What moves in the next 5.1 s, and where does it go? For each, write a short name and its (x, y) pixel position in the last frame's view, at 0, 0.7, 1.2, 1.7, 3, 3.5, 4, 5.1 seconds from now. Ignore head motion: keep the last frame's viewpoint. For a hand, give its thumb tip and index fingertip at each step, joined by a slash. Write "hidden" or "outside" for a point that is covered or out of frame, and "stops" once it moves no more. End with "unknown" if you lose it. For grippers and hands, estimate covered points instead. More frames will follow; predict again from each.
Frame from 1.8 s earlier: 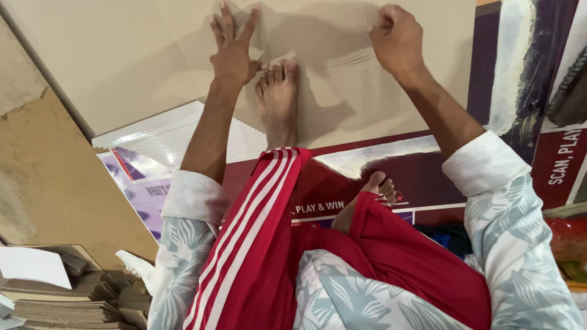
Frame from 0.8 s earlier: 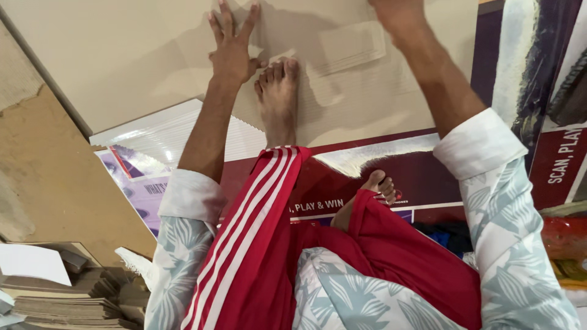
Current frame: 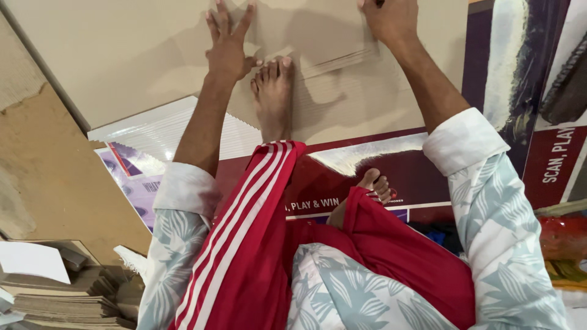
left hand: (259, 66)/(253, 6) (259, 65)/(253, 7) (259, 65)/(253, 7) (259, 67)/(253, 8) (260, 64)/(254, 7) (259, 66)/(254, 6) (258, 65)/(252, 5) (259, 63)/(250, 20)
right hand: outside/(373, 6) (380, 3)/(384, 9) outside/(371, 6) unknown

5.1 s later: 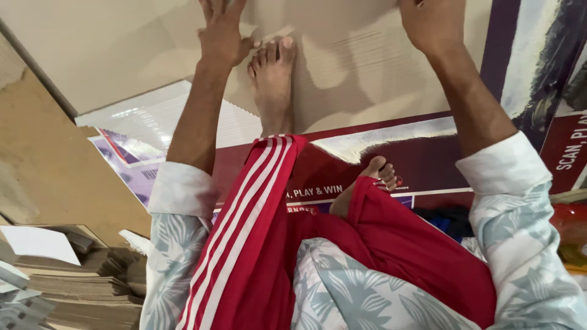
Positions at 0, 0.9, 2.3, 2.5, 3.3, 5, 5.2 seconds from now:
fanned stack of large tan cardboard sheets with white corners: (271, 33) (266, 39) (270, 35) (266, 46) (258, 80) (261, 88) (266, 80)
left hand: (257, 45)/outside (259, 42)/(243, 14) (256, 43)/(239, 6) (234, 39)/(219, 22) (243, 102)/(236, 80) (250, 91)/(239, 75) (248, 91)/(232, 68)
right hand: (399, 6)/(401, 10) (378, 12)/(383, 17) unknown

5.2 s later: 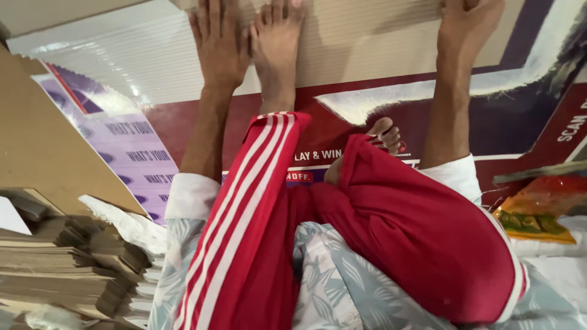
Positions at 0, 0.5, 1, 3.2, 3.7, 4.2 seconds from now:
fanned stack of large tan cardboard sheets with white corners: (271, 16) outside outside outside stops
left hand: (246, 31)/outside outside outside outside outside outside
right hand: outside/(459, 10) outside outside unknown

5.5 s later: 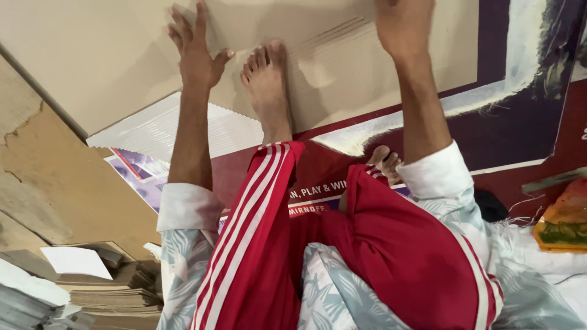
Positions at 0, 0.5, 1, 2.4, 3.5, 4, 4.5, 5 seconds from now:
fanned stack of large tan cardboard sheets with white corners: (257, 44) (264, 40) (264, 38) (262, 43) (263, 41) (252, 60) stops
left hand: (234, 58)/(199, 3) (268, 36)/outside (268, 38)/outside (269, 39)/(251, 1) (269, 40)/outside (260, 37)/outside (294, 184)/(298, 154) (243, 145)/(258, 140)
right hand: outside (364, 6)/(381, 5) outside/(384, 6) (364, 4)/(376, 11) outside/(442, 3) (362, 88)/(364, 83) (373, 147)/(374, 141) (337, 152)/(339, 146)

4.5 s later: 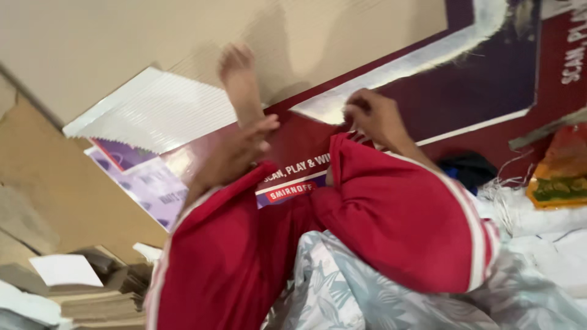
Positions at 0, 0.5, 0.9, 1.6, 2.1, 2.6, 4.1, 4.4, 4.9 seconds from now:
fanned stack of large tan cardboard sheets with white corners: (216, 32) (216, 32) (216, 32) (221, 27) (221, 16) (222, 23) (232, 25) (219, 22) (217, 30)
left hand: (266, 150)/(269, 122) (219, 127)/(236, 123) (225, 117)/(234, 114) (181, 142)/(180, 141) (184, 139)/(185, 140) (190, 140)/(192, 145) (197, 139)/(199, 142) stops
right hand: (346, 109)/(346, 103) (310, 119)/(312, 113) (293, 129)/(291, 123) outside/(441, 7) outside/(451, 3) (355, 62)/(350, 66) (337, 77)/(333, 78) (267, 120)/(262, 119) (263, 114)/(259, 123)

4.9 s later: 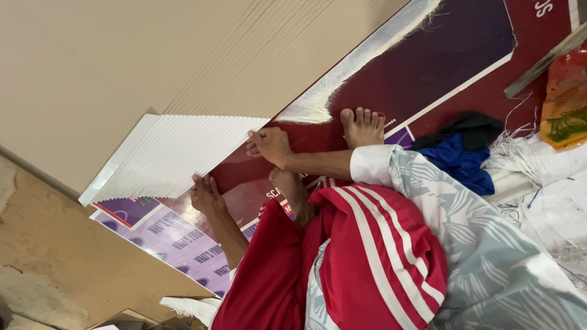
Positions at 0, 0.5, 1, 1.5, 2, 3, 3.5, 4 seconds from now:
fanned stack of large tan cardboard sheets with white corners: (188, 66) (190, 68) (192, 68) (193, 65) (195, 74) (205, 61) stops
left hand: (194, 176)/(198, 178) (195, 177)/(199, 180) (194, 177)/(199, 178) (193, 176)/(198, 178) (196, 177)/(201, 180) (205, 160)/(208, 169) (199, 45)/(180, 32) (203, 62)/(189, 46)
right hand: (250, 132)/(249, 143) (251, 133)/(251, 143) (310, 132)/(315, 119) (338, 132)/(343, 107) (392, 16)/outside (392, 18)/outside (391, 14)/outside outside

